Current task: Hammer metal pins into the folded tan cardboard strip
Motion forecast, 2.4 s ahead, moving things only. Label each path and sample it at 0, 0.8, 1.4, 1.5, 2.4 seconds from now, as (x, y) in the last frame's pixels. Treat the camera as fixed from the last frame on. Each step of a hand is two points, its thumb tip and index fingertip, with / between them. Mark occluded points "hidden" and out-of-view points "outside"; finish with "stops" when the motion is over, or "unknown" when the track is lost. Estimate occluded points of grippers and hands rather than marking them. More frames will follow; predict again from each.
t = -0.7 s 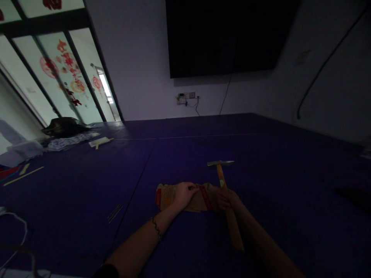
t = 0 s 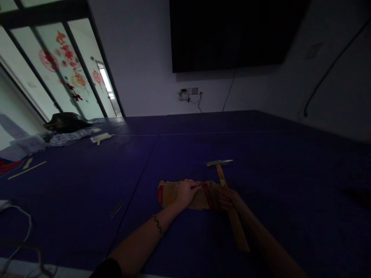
wooden-handled hammer: (227, 196) (221, 196) (218, 199) (213, 202) (244, 192)
left hand: (200, 188)/(202, 189) (201, 189)/(202, 188) (202, 188)/(202, 188) (202, 188)/(202, 187) (202, 192)/(198, 178)
right hand: (217, 190)/(222, 195) (218, 210)/(224, 221) (214, 214)/(222, 228) (213, 216)/(220, 228) (240, 184)/(243, 193)

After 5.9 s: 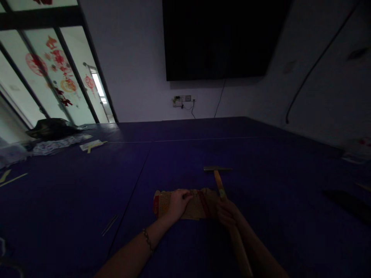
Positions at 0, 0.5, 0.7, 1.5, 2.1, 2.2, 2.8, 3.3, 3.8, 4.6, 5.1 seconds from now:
wooden-handled hammer: (227, 207) (223, 207) (223, 206) (211, 212) (209, 212) (207, 214) (211, 209) (232, 197) (231, 196) (234, 193) (234, 193)
left hand: (191, 197)/(192, 197) (193, 197)/(195, 198) (193, 198)/(195, 199) (194, 200)/(195, 199) (193, 199)/(195, 198) (193, 199)/(195, 199) (194, 200)/(195, 198) (193, 200)/(193, 194) (185, 197)/(182, 187) (105, 227)/(111, 227) (106, 225)/(105, 230)
right hand: (219, 202)/(220, 208) (216, 204)/(218, 209) (216, 204)/(219, 211) (210, 231)/(216, 243) (210, 235)/(209, 244) (210, 235)/(210, 245) (212, 231)/(214, 242) (229, 188)/(226, 192) (225, 190)/(227, 195) (228, 187)/(233, 193) (229, 186)/(235, 192)

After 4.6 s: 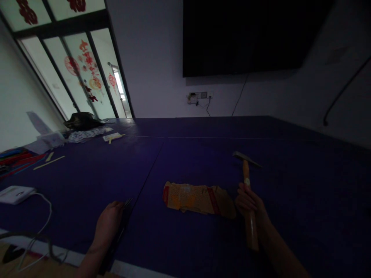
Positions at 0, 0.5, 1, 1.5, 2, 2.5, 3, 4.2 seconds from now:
wooden-handled hammer: (248, 195) (248, 194) (246, 195) (242, 196) (239, 195) (238, 197) (237, 199) (212, 203)
thin metal pin: hidden (126, 202) (129, 190) (167, 182) (198, 189) stops
left hand: (122, 207)/(126, 209) (122, 206)/(122, 210) (132, 188)/(131, 186) (167, 187)/(168, 180) (198, 192)/(199, 194) (198, 191)/(199, 193) (199, 193)/(200, 195) (200, 193)/(202, 193)
right hand: (241, 187)/(246, 194) (242, 187)/(249, 193) (238, 189)/(245, 196) (236, 189)/(241, 197) (233, 188)/(237, 196) (232, 189)/(237, 200) (225, 192)/(231, 201) (210, 224)/(212, 232)

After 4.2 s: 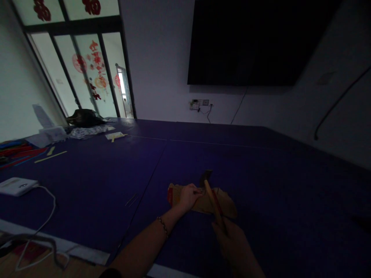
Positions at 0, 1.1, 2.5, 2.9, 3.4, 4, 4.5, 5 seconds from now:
wooden-handled hammer: (214, 205) (246, 191) (259, 199) (258, 200) (257, 200) stops
thin metal pin: hidden hidden hidden hidden hidden hidden (129, 194) (149, 182)
left hand: (201, 196)/(202, 196) (203, 199)/(201, 190) (124, 199)/(127, 200) (125, 200)/(127, 203) (127, 199)/(127, 201) (128, 199)/(128, 202) (131, 197)/(127, 203) (154, 187)/(154, 184)
right hand: (213, 224)/(214, 232) (239, 194)/(239, 199) (254, 193)/(260, 198) (253, 194)/(258, 198) (251, 193)/(256, 200) (251, 195)/(255, 199) (251, 195)/(257, 199) (247, 194)/(250, 200)

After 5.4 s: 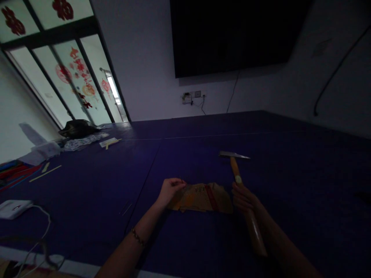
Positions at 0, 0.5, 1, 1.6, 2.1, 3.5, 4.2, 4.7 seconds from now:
wooden-handled hammer: (242, 193) (238, 197) (225, 200) (204, 206) (199, 207) (205, 202) (246, 192) (246, 193)
thin metal pin: (185, 183) (194, 188) (193, 190) (193, 192) hidden (193, 191) stops
left hand: (186, 186)/(186, 187) (192, 192)/(193, 191) stops
right hand: (236, 188)/(237, 192) (226, 185)/(226, 196) unknown

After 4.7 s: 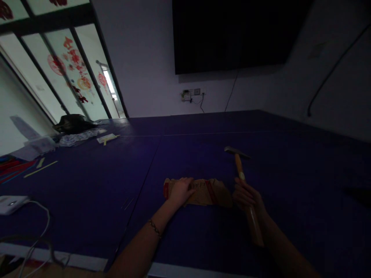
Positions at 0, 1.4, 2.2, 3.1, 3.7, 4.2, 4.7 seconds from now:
wooden-handled hammer: (245, 188) (248, 188) (242, 191) (239, 194) (238, 194) (230, 196) (201, 200)
thin metal pin: hidden hidden (187, 181) (191, 186) stops
right hand: (239, 183)/(244, 188) (241, 182)/(247, 189) (235, 184)/(241, 193) (231, 187)/(237, 193) (228, 183)/(235, 194) (217, 193)/(222, 199) (200, 216)/(206, 226)

